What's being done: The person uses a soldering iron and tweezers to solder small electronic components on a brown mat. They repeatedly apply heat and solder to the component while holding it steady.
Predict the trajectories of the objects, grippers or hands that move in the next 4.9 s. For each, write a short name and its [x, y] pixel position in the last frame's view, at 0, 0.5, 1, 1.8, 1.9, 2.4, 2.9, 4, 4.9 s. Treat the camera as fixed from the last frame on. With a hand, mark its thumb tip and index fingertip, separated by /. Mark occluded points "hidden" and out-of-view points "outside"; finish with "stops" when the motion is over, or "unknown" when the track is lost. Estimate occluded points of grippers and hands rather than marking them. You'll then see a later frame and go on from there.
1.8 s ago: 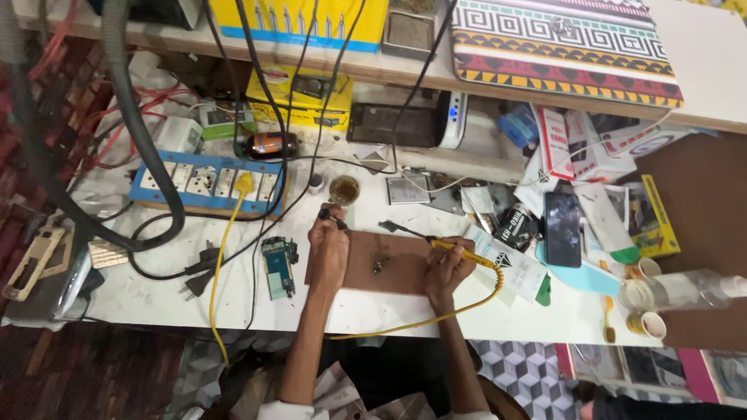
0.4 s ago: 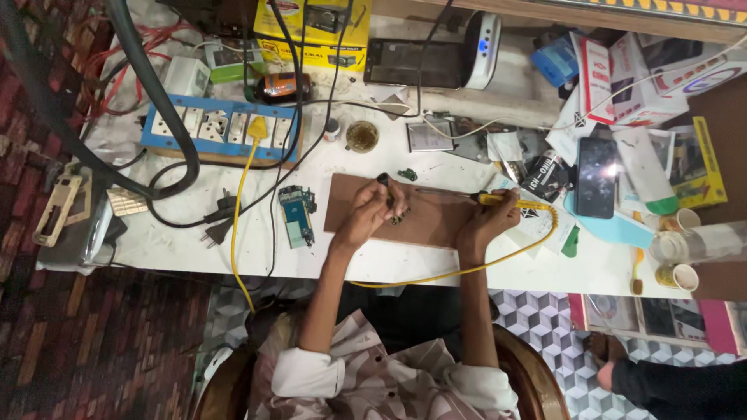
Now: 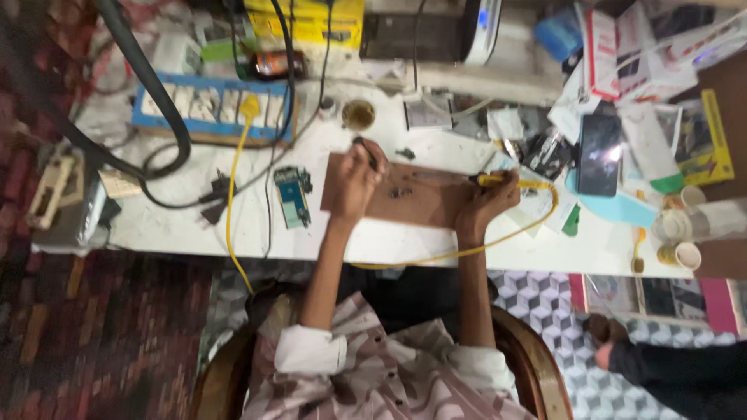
yellow soldering iron: [486, 180] [481, 186] [485, 189] [477, 184] [476, 184] [469, 186] [467, 188] [431, 171] [437, 174]
left hand: [356, 147]/[376, 155] [372, 143]/[384, 153] [363, 147]/[380, 158] [372, 152]/[383, 169] stops
right hand: [517, 173]/[494, 180] [517, 173]/[490, 182] [521, 178]/[497, 187] [512, 172]/[488, 183] [511, 172]/[486, 184] [507, 171]/[480, 187] [506, 175]/[478, 188] [427, 152]/[431, 162] [427, 168]/[439, 172]

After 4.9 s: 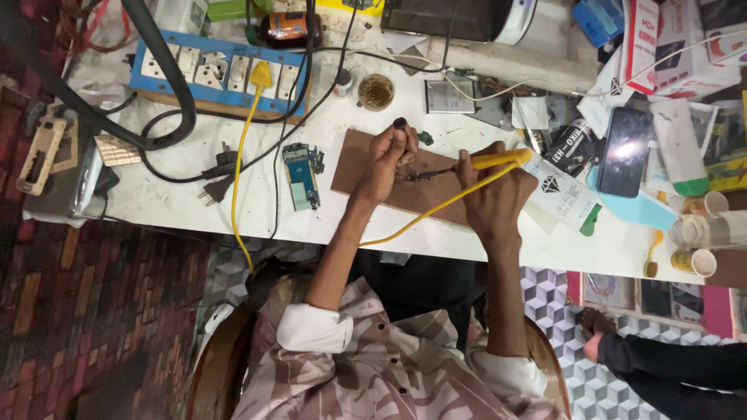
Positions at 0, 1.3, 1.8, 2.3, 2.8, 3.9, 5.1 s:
yellow soldering iron: [472, 165] [446, 97] [438, 106] [439, 103] [438, 105] [440, 116] [472, 120]
left hand: [398, 132]/[410, 153] [402, 134]/[416, 152] [401, 135]/[415, 153] [403, 139]/[416, 156] [404, 132]/[415, 149] [411, 134]/[427, 141] [406, 136]/[416, 138]
right hand: [462, 157]/[474, 163] [450, 103]/[455, 90] [436, 110]/[442, 100] [436, 112]/[438, 102] [434, 112]/[436, 97] [448, 125]/[443, 106] [471, 138]/[473, 127]

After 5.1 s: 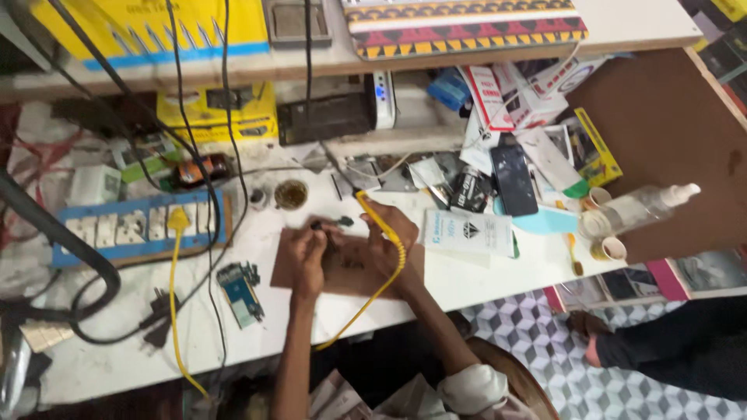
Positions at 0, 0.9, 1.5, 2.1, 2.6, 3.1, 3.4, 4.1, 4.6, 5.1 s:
yellow soldering iron: [365, 202] [431, 218] [422, 229] [414, 224] [411, 225] [411, 223] [416, 227] stops
thin black-handled precision tool: [322, 231] [318, 235] [317, 241] [322, 238] [319, 239] [317, 239] [311, 238] [315, 243] [324, 246] [319, 247]
left hand: [321, 234]/[333, 230] [299, 223]/[319, 221] [297, 230]/[315, 230] [306, 228]/[323, 230] [303, 228]/[321, 231] [301, 230]/[315, 231] [298, 226]/[306, 215] [301, 233]/[314, 236] [314, 237]/[327, 241] [306, 235]/[322, 242]
right hand: [372, 216]/[368, 207] [453, 203]/[445, 209] [443, 215]/[433, 219] [430, 208]/[420, 218] [427, 207]/[417, 218] [421, 207]/[414, 222] [429, 206]/[419, 216] [430, 214]/[419, 226] stops

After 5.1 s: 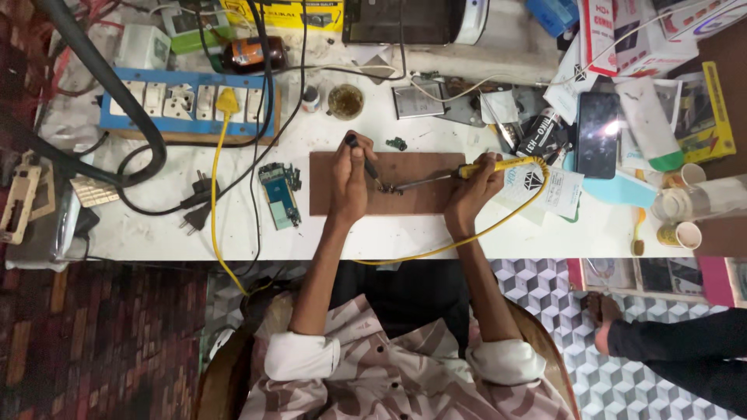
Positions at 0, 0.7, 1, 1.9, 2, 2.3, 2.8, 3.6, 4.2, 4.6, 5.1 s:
yellow soldering iron: [468, 170] [464, 171] [460, 168] [435, 152] [425, 154] [418, 153] [417, 158] [449, 138] [409, 112] [408, 120] [426, 113]
right hand: [495, 154]/[478, 164] [490, 155]/[473, 165] [486, 152]/[471, 161] [430, 140]/[431, 147] [414, 150]/[421, 147] [395, 163]/[411, 150] [398, 178]/[396, 165] [462, 141]/[464, 132] [415, 123]/[415, 110] [412, 130]/[402, 117] [427, 119]/[427, 104]

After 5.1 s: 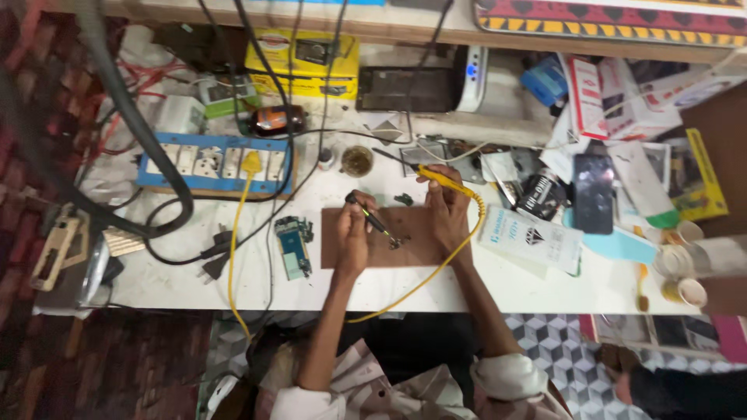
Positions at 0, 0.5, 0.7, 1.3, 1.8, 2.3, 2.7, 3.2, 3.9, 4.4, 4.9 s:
yellow soldering iron: [430, 174] [462, 197] [464, 204] [477, 215] [475, 218] [476, 224] [475, 224] [475, 225] [477, 223] [470, 231] [470, 231]
thin black-handled precision tool: [370, 217] [378, 223] [383, 224] [378, 220] [376, 221] [365, 209] [372, 216] [369, 217] [364, 219] [361, 223] [352, 226]
left hand: [357, 204]/[372, 203] [374, 208]/[385, 215] [377, 209]/[388, 215] [373, 207]/[385, 211] [369, 209]/[382, 216] [355, 203]/[366, 206] [364, 204]/[374, 210] [355, 206]/[370, 212] [352, 212]/[364, 213] [349, 214]/[364, 218] [341, 217]/[353, 218]
right hand: [431, 179]/[431, 166] [481, 205]/[471, 191] [482, 212]/[472, 201] [503, 216]/[485, 219] [502, 215]/[483, 218] [502, 220]/[483, 224] stops

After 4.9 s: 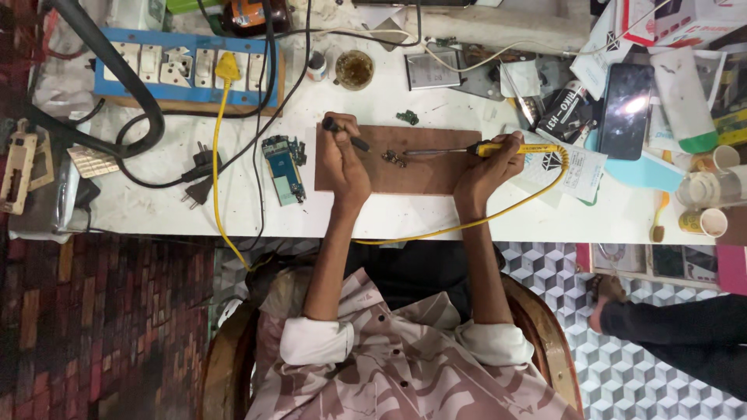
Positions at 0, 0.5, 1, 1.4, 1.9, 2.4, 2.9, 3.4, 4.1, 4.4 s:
yellow soldering iron: [486, 148] [494, 151] [508, 154] [523, 139] [502, 146] [498, 146] [497, 147] [492, 150] stops
thin black-handled precision tool: [353, 139] [368, 128] [379, 127] [375, 139] [372, 135] [364, 133] [378, 140] [372, 133] [376, 131] [371, 126]
small electronic component: [394, 157] [410, 160] [402, 158] [402, 169] [396, 168] [398, 163] [398, 162] stops
left hand: [339, 128]/[354, 130] [347, 112]/[365, 123] [371, 115]/[382, 127] [356, 118]/[373, 129] [362, 121]/[379, 130] [352, 120]/[372, 128] [371, 121]/[385, 132] [363, 118]/[379, 126] [370, 117]/[384, 127] [358, 115]/[376, 123]
right hand: [521, 139]/[499, 145] [529, 147]/[503, 154] [551, 150]/[526, 152] [564, 130]/[542, 136] [534, 141]/[515, 143] [533, 140]/[514, 144] [531, 138]/[510, 144] [524, 137]/[501, 146] [517, 136]/[498, 145] [518, 137]/[495, 146]

